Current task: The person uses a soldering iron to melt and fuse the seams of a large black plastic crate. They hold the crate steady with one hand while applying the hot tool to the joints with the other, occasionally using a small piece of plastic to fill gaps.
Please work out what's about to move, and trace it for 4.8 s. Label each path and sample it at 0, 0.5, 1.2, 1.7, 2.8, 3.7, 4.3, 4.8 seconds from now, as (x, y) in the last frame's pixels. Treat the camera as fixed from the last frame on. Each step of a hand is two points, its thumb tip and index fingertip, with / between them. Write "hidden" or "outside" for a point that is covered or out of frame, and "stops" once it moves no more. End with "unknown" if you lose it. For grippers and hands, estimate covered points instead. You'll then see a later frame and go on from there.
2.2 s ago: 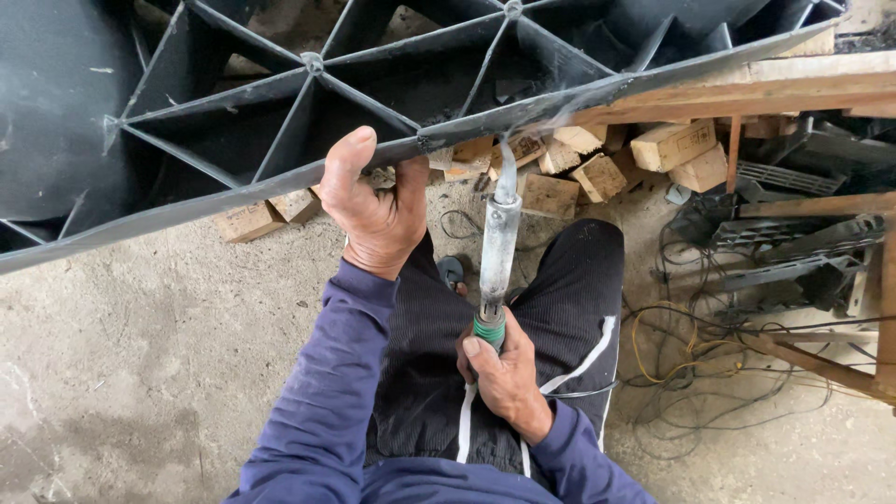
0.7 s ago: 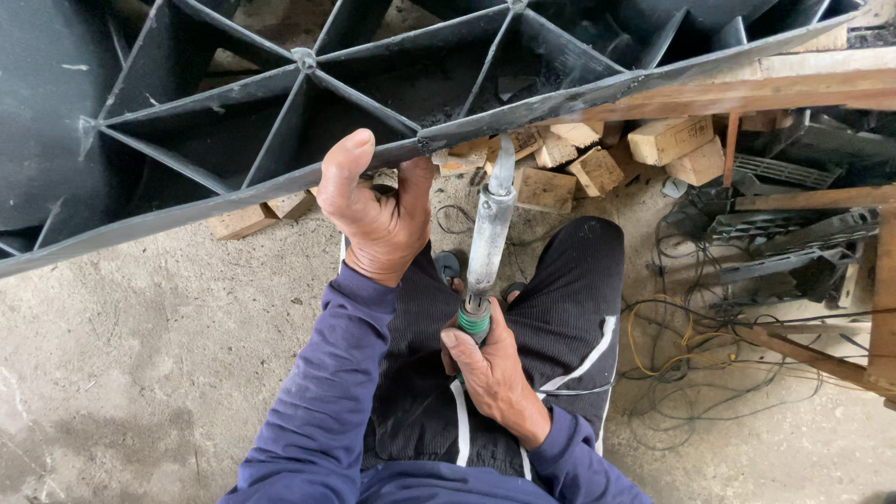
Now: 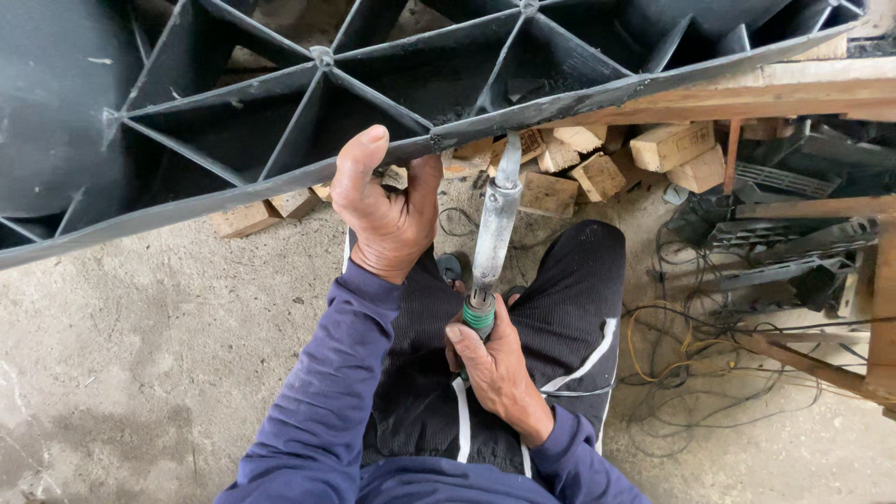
soldering iron with green handle: (486, 277) (583, 305) outside outside (872, 134) (802, 72) outside outside
small crumpled gray rag: hidden hidden hidden outside outside outside outside (498, 18)
left hand: (422, 147)/(375, 138) (454, 237)/(409, 205) outside outside outside outside outside (494, 10)/(487, 3)
right hand: (452, 326)/(458, 295) (542, 354)/(542, 345) outside outside/(892, 153) (837, 157)/(823, 153) (754, 117)/(743, 122) (583, 26)/(578, 33) (619, 75)/(624, 85)

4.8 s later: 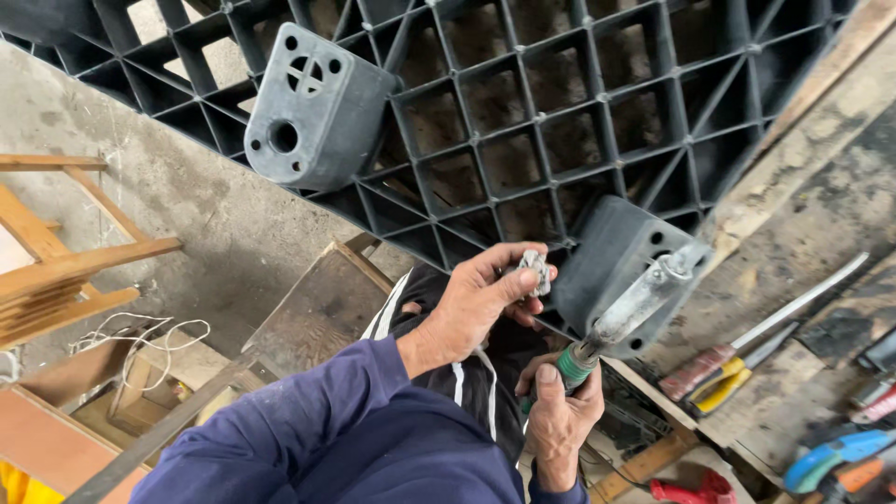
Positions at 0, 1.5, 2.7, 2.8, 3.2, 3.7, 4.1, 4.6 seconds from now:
soldering iron with green handle: (602, 333) (588, 307) (563, 305) (556, 312) (537, 313) (528, 288) (518, 288) (515, 288)
small crumpled gray rag: (533, 270) (444, 237) (401, 246) (394, 242) (440, 265) (443, 261) (439, 263) (435, 263)
left hand: (531, 272)/(544, 248) (452, 239)/(449, 230) (411, 246)/(409, 236) (395, 243)/(399, 230) (441, 272)/(433, 254) (453, 272)/(437, 254) (448, 273)/(433, 253) (443, 274)/(430, 253)
right hand: (546, 360)/(552, 357) (568, 359)/(579, 358) (573, 386)/(575, 358) (576, 385)/(584, 345) (569, 353)/(578, 306) (557, 305)/(572, 309) (546, 302)/(573, 328) (550, 294)/(576, 331)

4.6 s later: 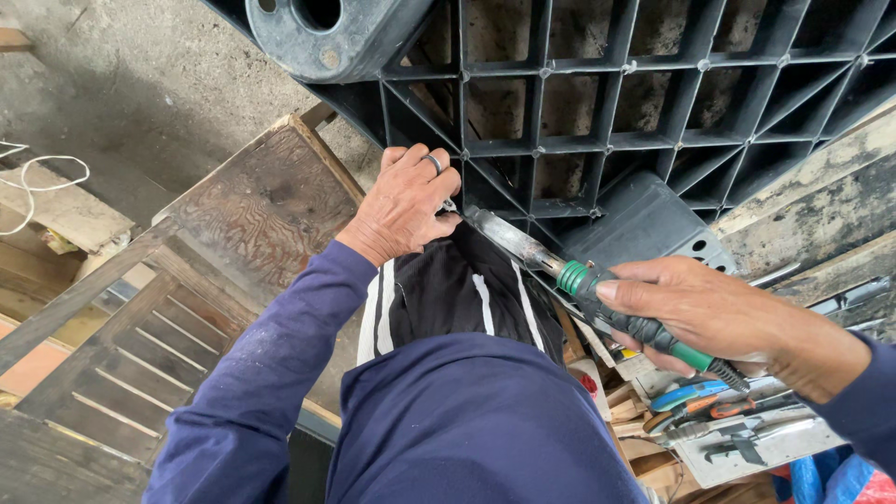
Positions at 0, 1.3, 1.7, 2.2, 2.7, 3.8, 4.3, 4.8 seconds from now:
soldering iron with green handle: (556, 267) (526, 254) (515, 252) (518, 244) (522, 246) (553, 301) (536, 287) (546, 279)
small crumpled gray rag: (448, 206) (428, 249) (427, 247) (428, 249) (427, 246) (425, 253) stops
left hand: (453, 219)/(446, 194) (451, 243)/(444, 219) (448, 242)/(443, 220) (450, 242)/(445, 219) (451, 242)/(447, 219) (451, 247)/(455, 228) stops
right hand: (604, 288)/(611, 325) (574, 324)/(563, 252) (575, 312)/(542, 246) (589, 286)/(542, 239) (589, 287)/(547, 242) (605, 347)/(590, 313) (590, 312)/(581, 336) (609, 282)/(619, 334)

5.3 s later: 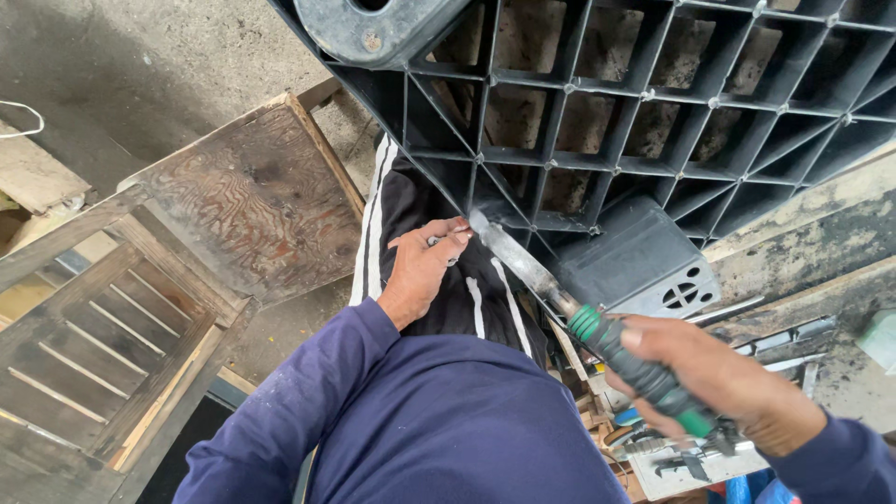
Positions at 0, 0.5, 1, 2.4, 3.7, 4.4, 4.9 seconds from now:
soldering iron with green handle: (564, 302) (555, 289) (562, 278) (572, 242) (579, 250) (574, 248) (566, 240)
left hand: (462, 239)/(468, 226) (460, 239)/(466, 222) (460, 237)/(464, 218) (462, 232)/(467, 216) (459, 234)/(463, 214) stops
right hand: (626, 333)/(607, 349) (587, 358)/(580, 288) (613, 318)/(589, 281) (622, 284)/(604, 246) (638, 290)/(612, 249) (626, 288)/(593, 244) (614, 277)/(593, 237)

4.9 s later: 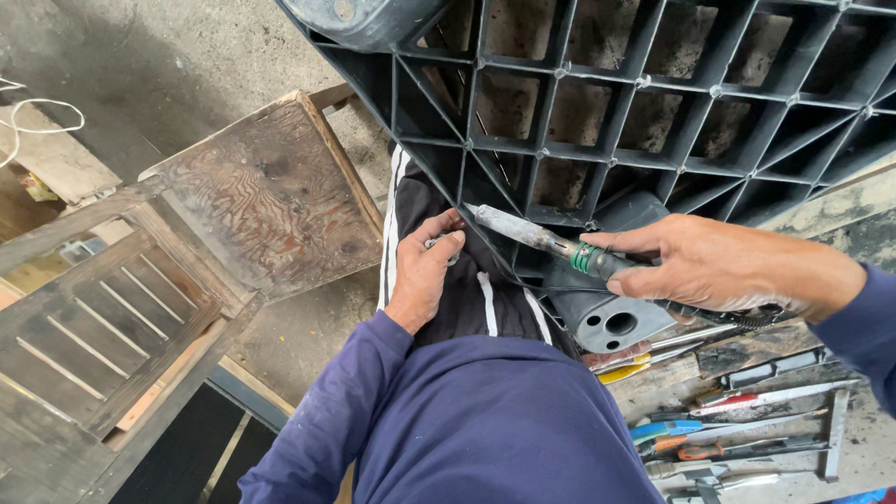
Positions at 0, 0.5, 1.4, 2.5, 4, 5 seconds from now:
soldering iron with green handle: (563, 248) (570, 248) (570, 260) (560, 286) (645, 446) (506, 352)
small crumpled gray rag: (434, 245) (435, 241) (431, 240) (415, 237) (593, 444) (593, 444)
left hand: (459, 236)/(462, 212) (457, 231)/(460, 209) (454, 231)/(459, 211) (445, 232)/(452, 220) (668, 371)/(674, 343) (479, 349)/(489, 313)
right hand: (608, 289)/(591, 247) (618, 292)/(599, 248) (612, 299)/(594, 254) (601, 328)/(582, 282) (607, 468)/(607, 403) (463, 368)/(471, 350)

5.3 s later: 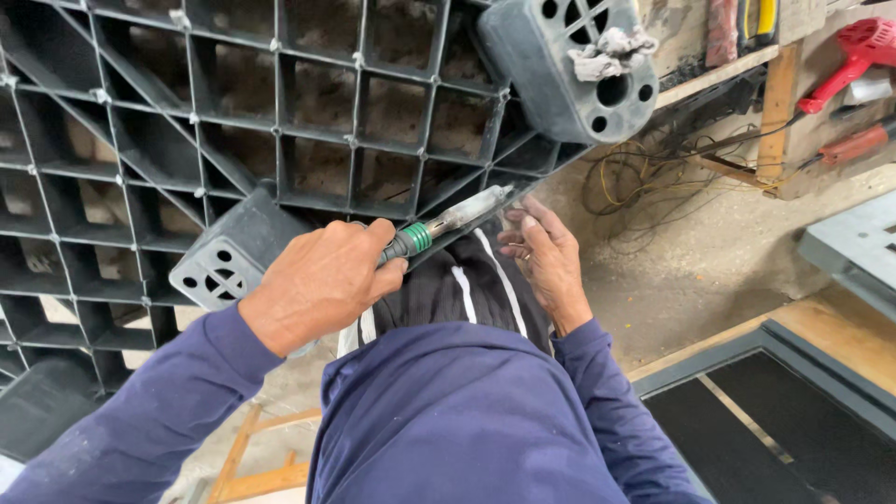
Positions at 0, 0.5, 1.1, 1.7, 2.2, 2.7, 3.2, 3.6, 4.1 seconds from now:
soldering iron with green handle: (433, 230) (455, 193) (458, 188) (468, 193) (472, 188) (476, 189) (475, 190) (467, 199) (460, 207)
left hand: (399, 265)/(372, 251) (413, 215)/(388, 207) (415, 209)/(395, 205) (426, 220)/(403, 209) (427, 222)/(408, 212) (429, 219)/(411, 208) (430, 216)/(412, 201) (421, 235)/(415, 192) (405, 245)/(416, 189)
right hand: (528, 219)/(520, 198) (522, 233)/(517, 205) (519, 235)/(519, 202) (517, 243)/(516, 208) (515, 245)/(513, 205) (513, 248)/(512, 206) (512, 249)/(510, 207) (511, 249)/(511, 203) (506, 244)/(508, 205)

